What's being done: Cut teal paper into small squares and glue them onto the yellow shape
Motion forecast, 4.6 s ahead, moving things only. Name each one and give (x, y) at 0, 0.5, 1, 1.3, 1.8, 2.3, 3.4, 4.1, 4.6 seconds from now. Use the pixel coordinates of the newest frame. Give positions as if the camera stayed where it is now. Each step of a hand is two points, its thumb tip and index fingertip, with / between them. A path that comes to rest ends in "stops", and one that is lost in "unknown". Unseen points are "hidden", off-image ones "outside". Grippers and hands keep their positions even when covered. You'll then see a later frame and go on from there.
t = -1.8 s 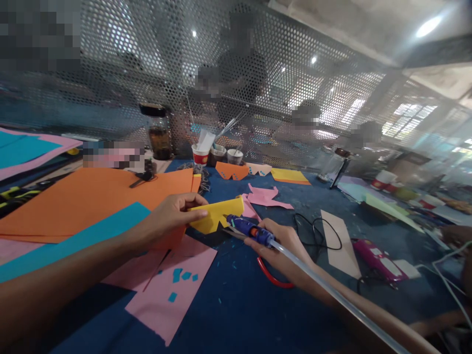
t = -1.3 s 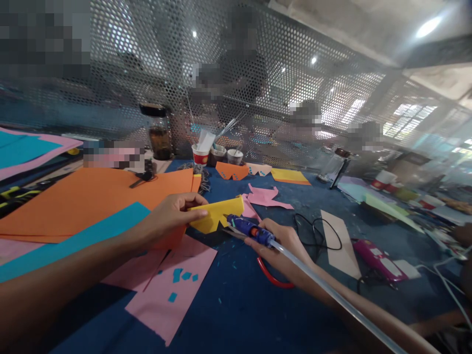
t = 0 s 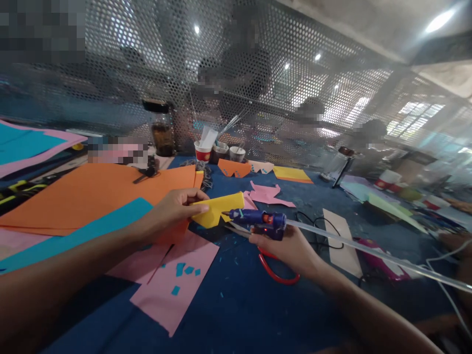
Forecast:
blue hot glue gun: (260, 221) (243, 265) (237, 273) (236, 273) (252, 248) (262, 224) (254, 226) stops
small teal paper square: (198, 272) (198, 272) (198, 272) (198, 272) (203, 249) (228, 209) stops
right hand: (249, 237)/(251, 233) (237, 286)/(245, 274) (237, 292)/(243, 276) (236, 292)/(241, 276) (243, 268)/(255, 261) (256, 235)/(262, 231) (250, 238)/(255, 232) stops

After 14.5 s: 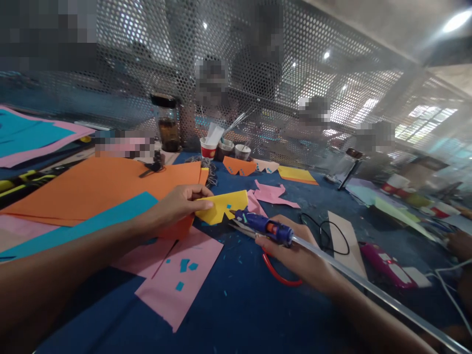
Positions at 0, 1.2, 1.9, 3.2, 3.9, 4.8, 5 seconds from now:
blue hot glue gun: (267, 227) (220, 295) (264, 233) (261, 232) (259, 234) stops
small teal paper square: (180, 286) (180, 286) (227, 215) (234, 209) stops
right hand: (258, 241)/(266, 238) (232, 309)/(226, 291) (259, 247)/(262, 237) (269, 245)/(264, 229) stops

